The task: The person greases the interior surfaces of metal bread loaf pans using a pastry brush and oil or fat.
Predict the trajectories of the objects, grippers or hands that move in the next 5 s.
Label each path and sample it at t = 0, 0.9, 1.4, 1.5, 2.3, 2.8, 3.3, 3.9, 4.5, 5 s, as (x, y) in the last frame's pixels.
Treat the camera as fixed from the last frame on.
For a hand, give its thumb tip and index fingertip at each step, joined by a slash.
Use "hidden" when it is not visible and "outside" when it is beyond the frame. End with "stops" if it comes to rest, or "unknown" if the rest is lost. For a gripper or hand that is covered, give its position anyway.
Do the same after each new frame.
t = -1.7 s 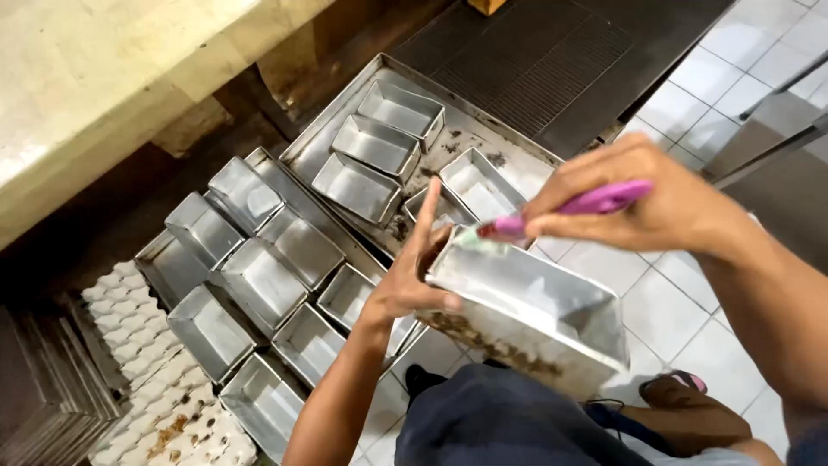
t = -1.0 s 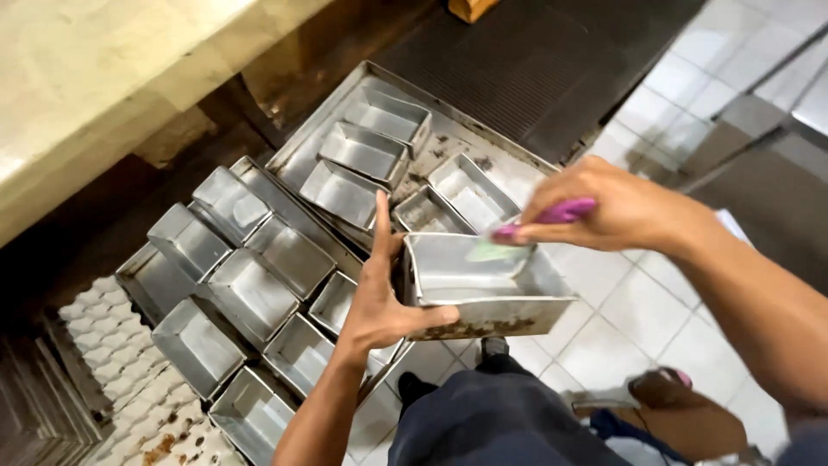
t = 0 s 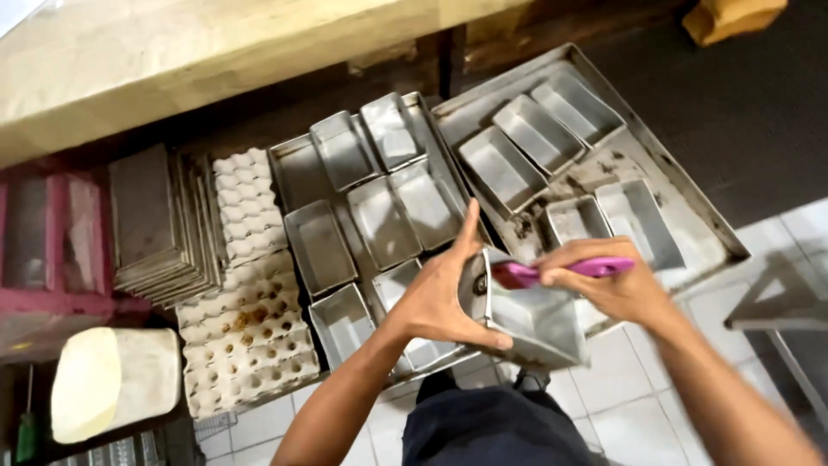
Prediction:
pastry brush with pink handle: (550, 272) (666, 344) (708, 407) (720, 412) (698, 380) outside outside outside outside outside
metal loaf pan: (524, 308) (291, 137) (288, 138) (287, 143) hidden hidden hidden hidden hidden hidden
metal loaf pan: (392, 129) (392, 129) (392, 129) (392, 129) (382, 115) (551, 118) outside outside outside outside
left hand: (504, 342)/(466, 200) (339, 159)/(275, 149) (331, 133)/(268, 134) (323, 154)/(261, 150) (433, 142)/(415, 133) unknown
right hand: (546, 279)/(542, 272) (745, 398)/(690, 377) (770, 450)/(730, 440) outside/(736, 451) (780, 429)/(727, 398) outside outside outside outside outside

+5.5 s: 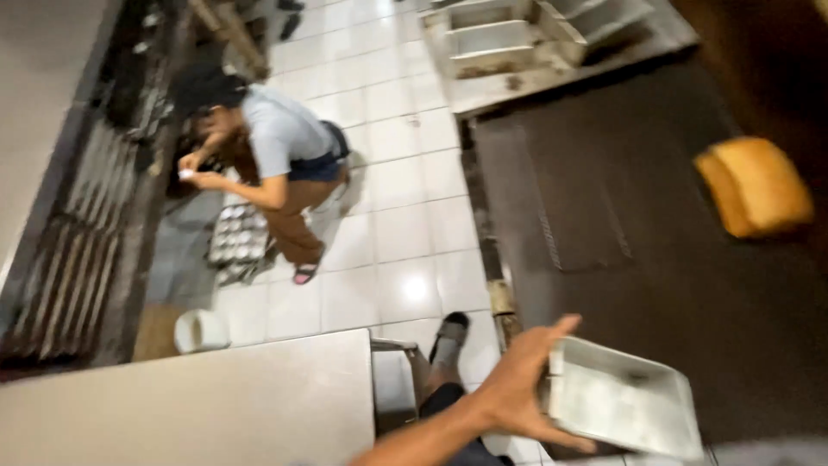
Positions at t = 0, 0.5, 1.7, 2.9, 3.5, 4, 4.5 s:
pastry brush with pink handle: outside outside outside outside (662, 430) (686, 446) outside
metal loaf pan: (624, 399) outside outside (566, 415) (585, 395) (601, 421) (612, 427)
left hand: (582, 453)/(567, 321) outside outside (525, 453)/(526, 366) (542, 449)/(556, 386) (559, 465)/(576, 387) outside/(602, 397)
right hand: (704, 458)/(705, 422) outside outside/(669, 459) (600, 465)/(589, 453) (690, 416)/(671, 415) (698, 424)/(690, 421) outside

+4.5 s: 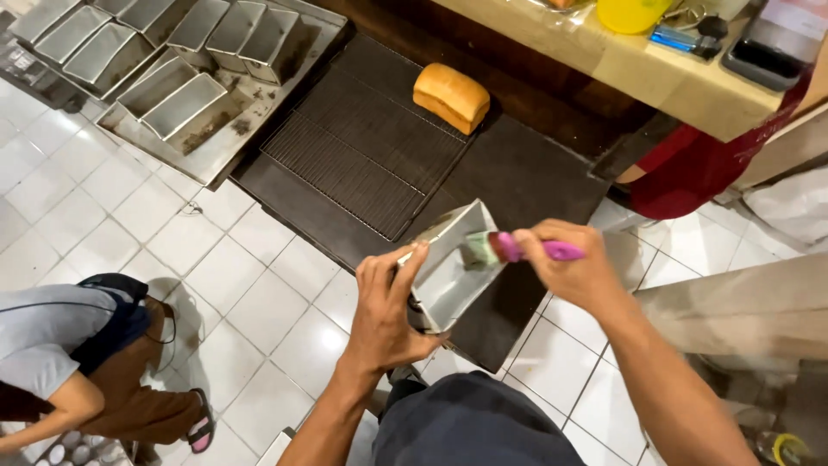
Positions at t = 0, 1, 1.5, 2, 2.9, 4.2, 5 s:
pastry brush with pink handle: (520, 249) (565, 303) (565, 309) (554, 340) (539, 300) (554, 274) (524, 288)
metal loaf pan: (453, 267) (488, 294) (501, 292) (501, 290) (542, 377) (509, 320) (528, 338)
left hand: (446, 326)/(419, 246) (454, 350)/(483, 363) (470, 343)/(485, 352) (465, 343)/(465, 300) (463, 366)/(462, 228) (479, 334)/(399, 230) (508, 364)/(414, 242)
right hand: (516, 240)/(520, 244) (574, 340)/(563, 338) (565, 315)/(560, 318) (556, 348)/(553, 350) (548, 336)/(530, 331) (547, 278)/(541, 269) (517, 307)/(511, 299)

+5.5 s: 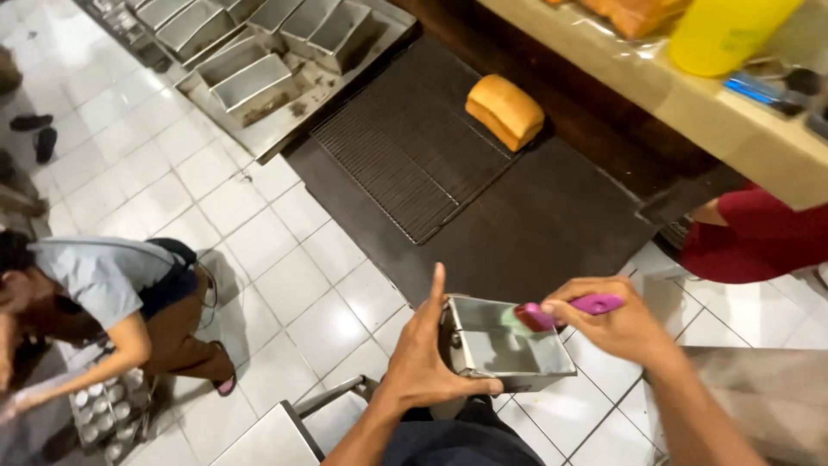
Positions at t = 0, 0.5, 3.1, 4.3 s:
pastry brush with pink handle: (559, 312) (419, 222) hidden outside
metal loaf pan: (507, 342) (350, 237) outside hidden
left hand: (500, 389)/(433, 261) (324, 260)/(266, 185) outside unknown
right hand: (548, 307)/(545, 309) (461, 197)/(437, 210) unknown

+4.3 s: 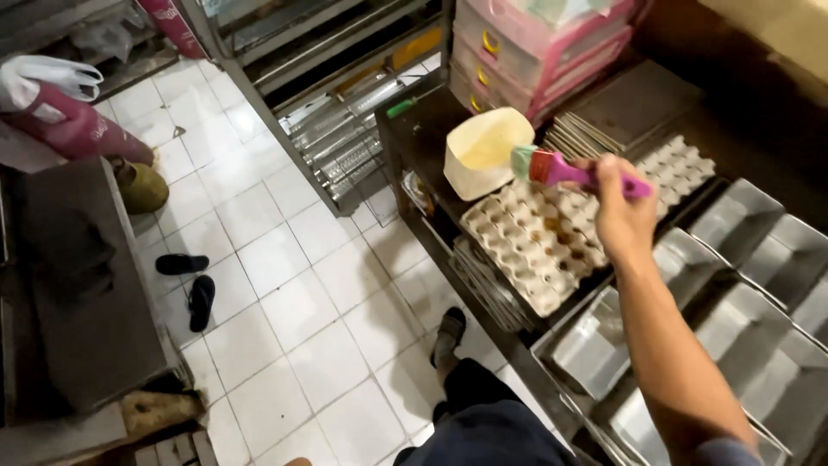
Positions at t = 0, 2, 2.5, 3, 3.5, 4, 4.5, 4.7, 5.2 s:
pastry brush with pink handle: (580, 173) (460, 143) (483, 158) (603, 376) outside outside outside outside outside
right hand: (616, 159)/(588, 167) (457, 135)/(463, 142) (477, 150)/(482, 152) (634, 450)/(621, 420) outside outside outside outside outside

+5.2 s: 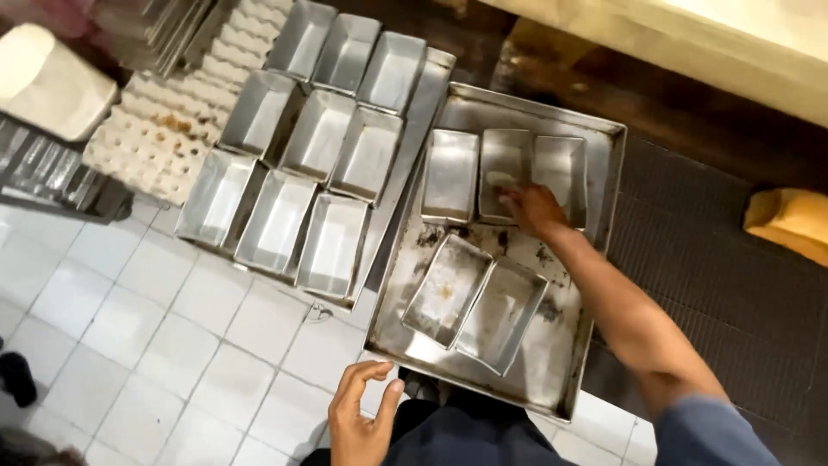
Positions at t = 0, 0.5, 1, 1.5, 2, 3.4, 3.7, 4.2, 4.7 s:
pastry brush with pink handle: (506, 190) (456, 170) (479, 256) (500, 256) (661, 318) (738, 322) (739, 328) (735, 334) (717, 323)
metal loaf pan: (502, 315) (502, 315) (502, 315) (502, 315) (535, 308) (513, 303) stops
left hand: (396, 377)/(386, 363) (383, 412)/(372, 398) (412, 428)/(401, 408) (516, 400)/(472, 351) (563, 362)/(497, 347) (524, 326)/(523, 319) (528, 307)/(518, 312) (521, 305)/(516, 308) (523, 308)/(519, 300)
right hand: (508, 194)/(505, 185) (454, 175)/(450, 167) (487, 245)/(484, 240) (514, 251)/(511, 245) (716, 309)/(693, 307) (815, 356)/(789, 348) (815, 363)/(792, 355) (811, 367)/(783, 359) (792, 349)/(765, 344)

